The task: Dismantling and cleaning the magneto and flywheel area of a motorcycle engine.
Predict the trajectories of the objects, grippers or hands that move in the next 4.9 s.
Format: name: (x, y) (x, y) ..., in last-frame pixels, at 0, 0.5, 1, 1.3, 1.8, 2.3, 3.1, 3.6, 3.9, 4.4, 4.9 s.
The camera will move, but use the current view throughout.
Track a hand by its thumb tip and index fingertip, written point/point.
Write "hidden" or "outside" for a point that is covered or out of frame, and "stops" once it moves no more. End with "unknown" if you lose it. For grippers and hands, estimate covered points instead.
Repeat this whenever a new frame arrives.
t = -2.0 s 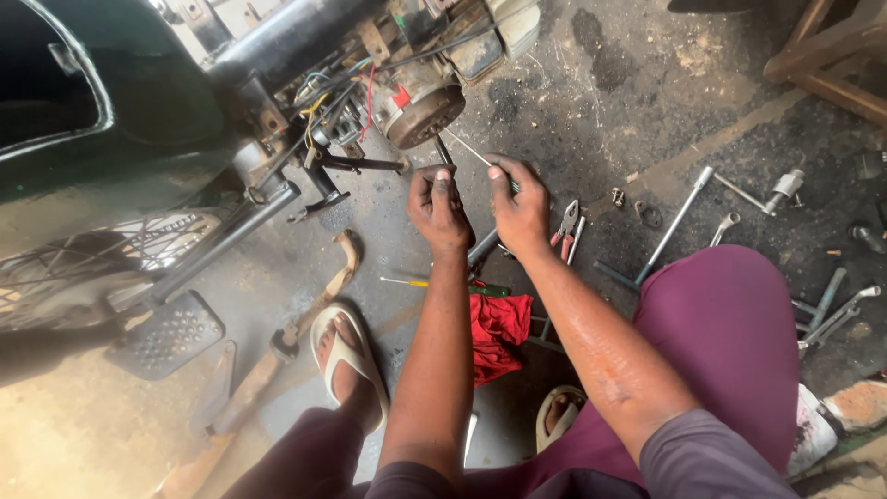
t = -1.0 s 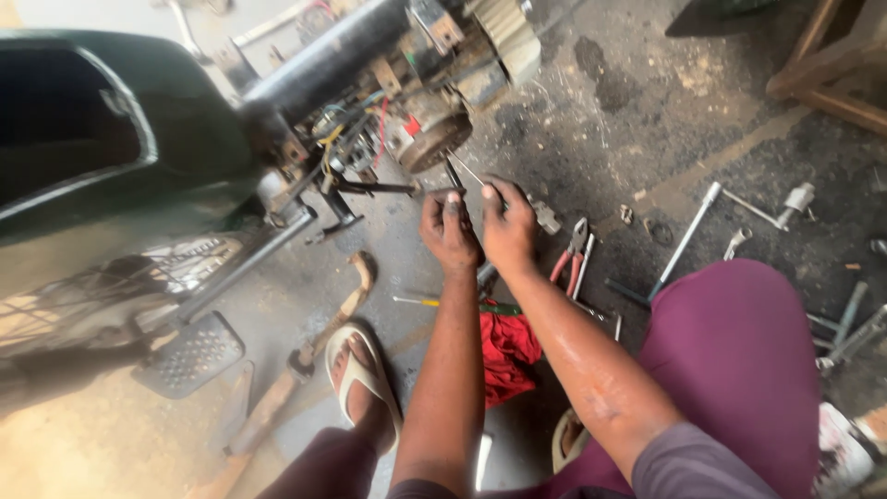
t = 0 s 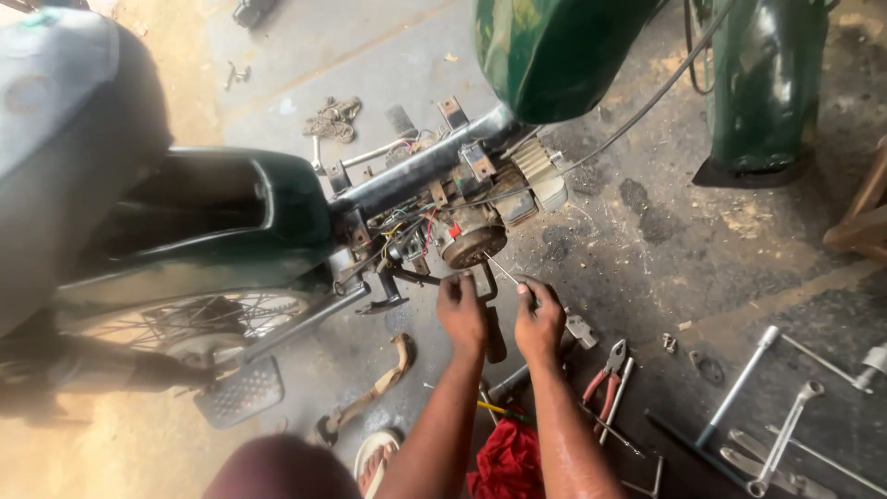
small green-handled screwdriver: (511, 279) (514, 275) (507, 283) (510, 279) (506, 281) (510, 278) (509, 282) (493, 260) (495, 254) (491, 248) (488, 255)
left hand: (463, 273)/(468, 279) (460, 265)/(465, 264) (465, 266)/(468, 264) (465, 266)/(468, 264) (469, 261)/(469, 265) (471, 261)/(470, 264) (471, 262)/(473, 262) stops
right hand: (522, 286)/(522, 277) (522, 283)/(520, 272) (510, 290)/(511, 280) (516, 286)/(515, 276) (510, 287)/(507, 277) (518, 285)/(516, 275) (520, 289)/(518, 280) (480, 265)/(483, 253) (478, 263)/(484, 252) (477, 263)/(484, 255) (483, 261)/(489, 247)

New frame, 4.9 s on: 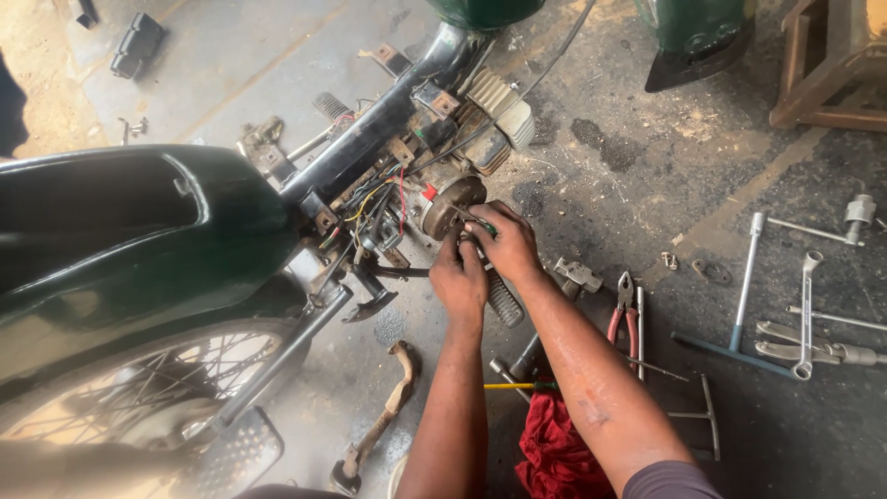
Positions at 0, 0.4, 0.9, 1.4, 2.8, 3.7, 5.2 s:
small green-handled screwdriver: (474, 218) (511, 229) (481, 240) (504, 223) (481, 206) (473, 196) (476, 211)
small metal nut: hidden hidden (483, 246) (487, 268) (452, 274) hidden (453, 269)
left hand: (463, 239)/(457, 223) (442, 236)/(463, 223) (440, 239)/(471, 212) (463, 243)/(484, 230) (430, 257)/(441, 247) (428, 256)/(439, 245) (416, 258)/(440, 248)
right hand: (471, 226)/(472, 209) (486, 237)/(492, 229) (484, 259)/(484, 233) (489, 240)/(485, 233) (466, 223)/(473, 217) (464, 216)/(470, 216) (471, 222)/(483, 217)

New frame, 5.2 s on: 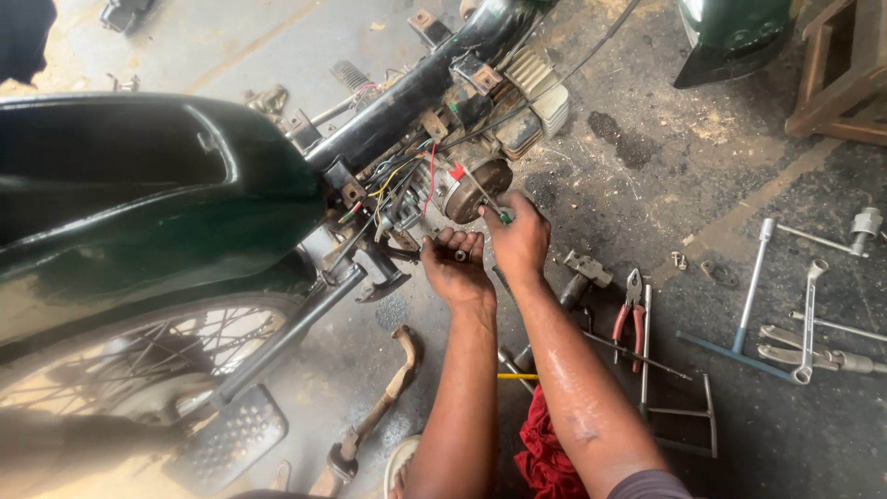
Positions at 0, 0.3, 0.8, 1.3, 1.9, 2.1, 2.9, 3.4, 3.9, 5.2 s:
small green-handled screwdriver: (489, 198) (487, 196) (484, 249) (509, 195) (487, 189) (485, 190) (503, 188) (488, 187) (482, 198) (709, 288)
red rag: (545, 448) (545, 448) (545, 448) (545, 448) (545, 448) (545, 448) (545, 448) (545, 448) (545, 448) (588, 440)
left hand: (423, 241)/(449, 233) (427, 240)/(451, 234) (418, 245)/(456, 226) (464, 235)/(463, 225) (468, 233)/(470, 226) (468, 233)/(470, 226) (467, 234)/(469, 226) (470, 234)/(470, 225) (437, 228)/(453, 219) (597, 455)/(585, 434)
right hand: (483, 208)/(496, 205) (482, 206)/(492, 196) (479, 243)/(480, 226) (488, 216)/(491, 205) (479, 205)/(493, 193) (480, 201)/(491, 200) (488, 195)/(494, 207) (483, 200)/(496, 192) (486, 211)/(500, 203) (742, 347)/(743, 325)

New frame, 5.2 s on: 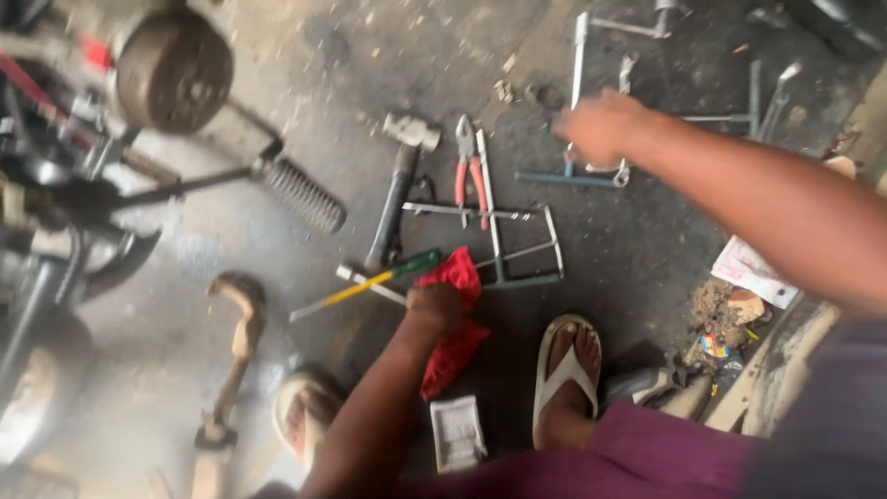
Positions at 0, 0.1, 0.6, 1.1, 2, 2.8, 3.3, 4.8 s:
red rag: (452, 326) (480, 347) (557, 326) (515, 328) stops
straight double-ended socket wrench: (377, 288) (377, 288) (377, 288) (423, 281) (585, 225) (494, 136) (386, 199) (298, 176)
left hand: (472, 320)/(458, 303) (517, 317)/(510, 299) (540, 335)/(523, 304) (424, 311)/(423, 324) (498, 325)/(506, 334) (447, 225)/(451, 229) (359, 223)/(363, 226) (282, 192)/(278, 181)
right hand: (566, 156)/(563, 130) (594, 203)/(584, 181) (608, 296)/(579, 285) (547, 277)/(528, 268) (548, 288)/(533, 270) (627, 155)/(621, 147) (657, 216)/(644, 191) (545, 276)/(520, 260)

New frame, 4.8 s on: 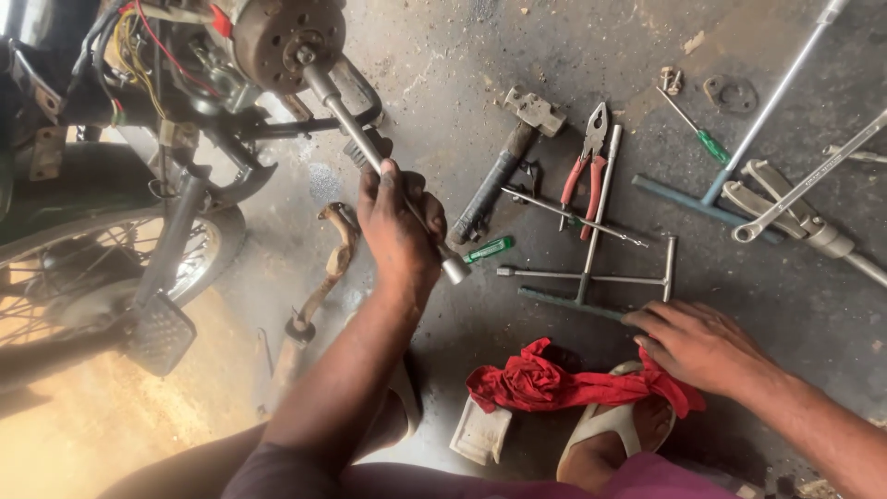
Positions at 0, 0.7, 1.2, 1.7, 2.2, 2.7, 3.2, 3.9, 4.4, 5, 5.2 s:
straight double-ended socket wrench: (385, 173) (403, 146) (415, 122) (430, 92) (430, 92) (413, 99) (418, 160) (420, 154) (400, 151) stops
L-shaped socket wrench: hidden hidden hidden hidden hidden hidden (310, 217) (595, 342) (612, 278) (567, 263) (542, 278)
left hand: (386, 163)/(391, 145) (393, 136)/(402, 126) (287, 132)/(317, 130) (328, 120)/(329, 117) (364, 129)/(362, 121) (320, 133)/(310, 118) (309, 221)/(311, 217) (458, 211)/(475, 202) (441, 198)/(462, 187) (456, 195)/(472, 190) (460, 189)/(504, 193)
right hand: (643, 345)/(624, 311) (518, 249)/(528, 208) (466, 149)/(468, 182) (474, 153)/(477, 183) (435, 156)/(461, 131) (450, 165)/(460, 152) (437, 182)/(420, 189) (534, 348)/(555, 350) (508, 294)/(535, 287) (484, 284)/(515, 277) (503, 260)/(511, 262)

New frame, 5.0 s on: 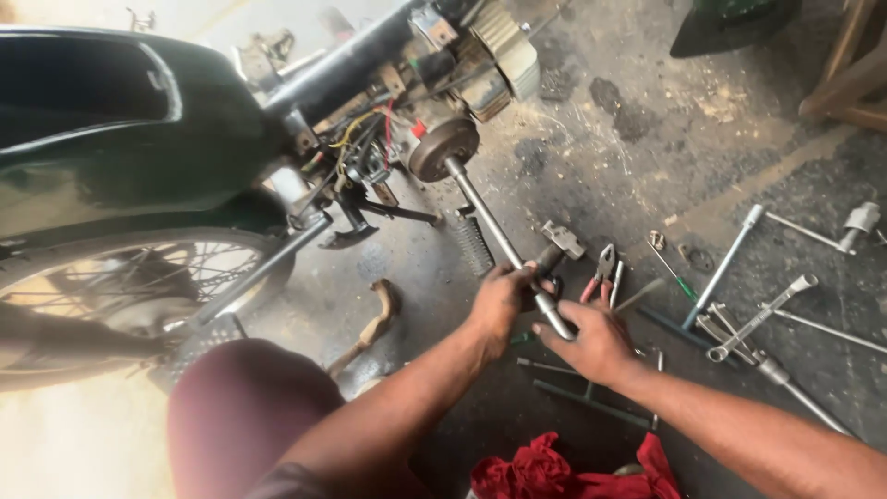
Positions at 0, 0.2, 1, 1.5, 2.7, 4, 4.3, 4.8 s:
straight double-ended socket wrench: (496, 230) (497, 234) (510, 236) (505, 241) (496, 216) (512, 220) (513, 215) (507, 222)
L-shaped socket wrench: (603, 319) (577, 337) (560, 408) (668, 319) (653, 296) (547, 363) (555, 352) (549, 337)
left hand: (529, 264)/(537, 265) (533, 260)/(556, 272) (529, 345)/(525, 306) (537, 244)/(554, 272) (541, 239)/(546, 259) (551, 222)/(551, 261) (542, 219)/(552, 255) (541, 228)/(558, 250)
right hand: (540, 331)/(562, 329) (550, 320)/(553, 325) (534, 380)/(532, 331) (718, 285)/(712, 273) (778, 306)/(771, 279) (574, 328)/(542, 362) (588, 328)/(568, 339) (592, 323)/(576, 310)

